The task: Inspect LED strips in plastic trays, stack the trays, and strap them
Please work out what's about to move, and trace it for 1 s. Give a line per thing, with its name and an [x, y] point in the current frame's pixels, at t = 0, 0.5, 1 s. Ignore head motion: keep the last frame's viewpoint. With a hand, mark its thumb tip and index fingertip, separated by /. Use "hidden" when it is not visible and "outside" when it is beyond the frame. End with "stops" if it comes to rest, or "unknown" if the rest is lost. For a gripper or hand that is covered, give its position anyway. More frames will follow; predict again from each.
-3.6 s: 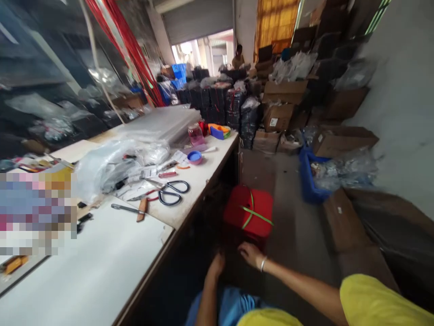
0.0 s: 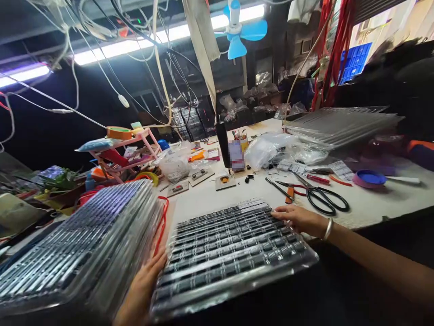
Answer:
clear ribbed plastic tray: [231, 252] [241, 231] [234, 230]
set of black LED strips: [231, 248] [240, 229] [233, 229]
left hand: [173, 249]/[177, 249] [189, 246]/[187, 233] [191, 236]/[189, 225]
right hand: [268, 212]/[270, 220] [276, 205]/[277, 201] [267, 211]/[263, 202]

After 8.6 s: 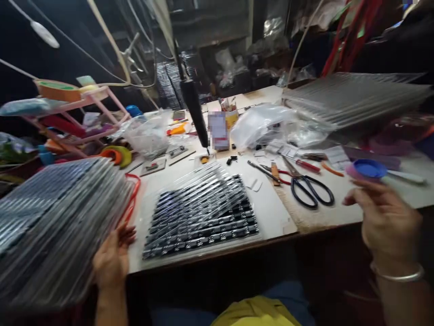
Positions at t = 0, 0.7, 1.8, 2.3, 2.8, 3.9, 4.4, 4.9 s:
clear ribbed plastic tray: [200, 220] [200, 220] [200, 220] [201, 219] [199, 219] [199, 231] stops
set of black LED strips: [200, 220] [200, 220] [200, 220] [200, 219] [199, 218] [199, 230] stops
thin transparent plastic sheet: [197, 197] [177, 201] [206, 213] [204, 215] [200, 216] [200, 227] [202, 228] [204, 228]
left hand: [117, 228]/[127, 225] [122, 231]/[114, 221] [135, 236]/[142, 228] [147, 241]/[148, 225] [150, 236]/[150, 221] unknown
right hand: [360, 190]/[360, 180] [232, 192]/[231, 188] [250, 217]/[253, 209] [245, 214]/[240, 197] [246, 200]/[240, 189] [260, 196]/[248, 187] [256, 167]/[245, 161] [265, 214]/[247, 201]

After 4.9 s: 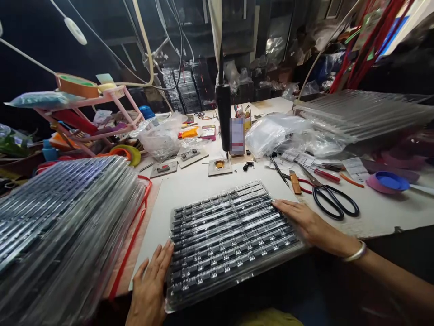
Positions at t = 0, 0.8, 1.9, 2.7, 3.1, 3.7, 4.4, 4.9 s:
clear ribbed plastic tray: [229, 240] [222, 211] [225, 219] [224, 221] [227, 221] [225, 225] [227, 221] [224, 220]
set of black LED strips: [229, 238] [222, 214] [224, 219] [226, 224] stops
thin transparent plastic sheet: [229, 236] [222, 203] hidden hidden hidden hidden hidden hidden
left hand: [161, 282]/[169, 251] [134, 248]/[144, 238] [191, 227]/[189, 210] [216, 224]/[209, 202] [219, 227]/[212, 205] [205, 208]/[207, 201] [205, 215]/[196, 196] [205, 220]/[196, 201]

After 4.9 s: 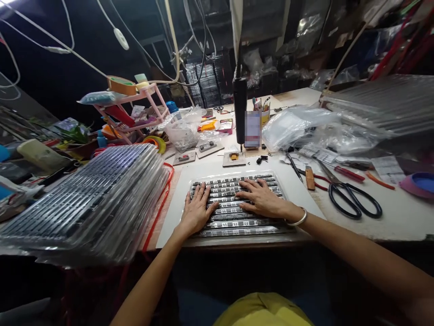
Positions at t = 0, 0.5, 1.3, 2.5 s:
left hand: [217, 202]/[210, 186] [218, 201]/[210, 186] [224, 219]/[214, 190] [224, 212]/[216, 192]
right hand: [240, 207]/[235, 196] [246, 206]/[240, 202] [260, 214]/[257, 216] [261, 210]/[263, 214]

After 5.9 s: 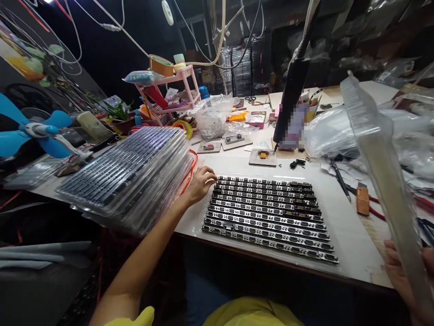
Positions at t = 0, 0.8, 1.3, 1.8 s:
clear ribbed plastic tray: hidden hidden [371, 173] [345, 163]
left hand: [215, 180]/[218, 182] [219, 203]/[222, 205] [238, 218]/[238, 219] [284, 213]/[292, 220]

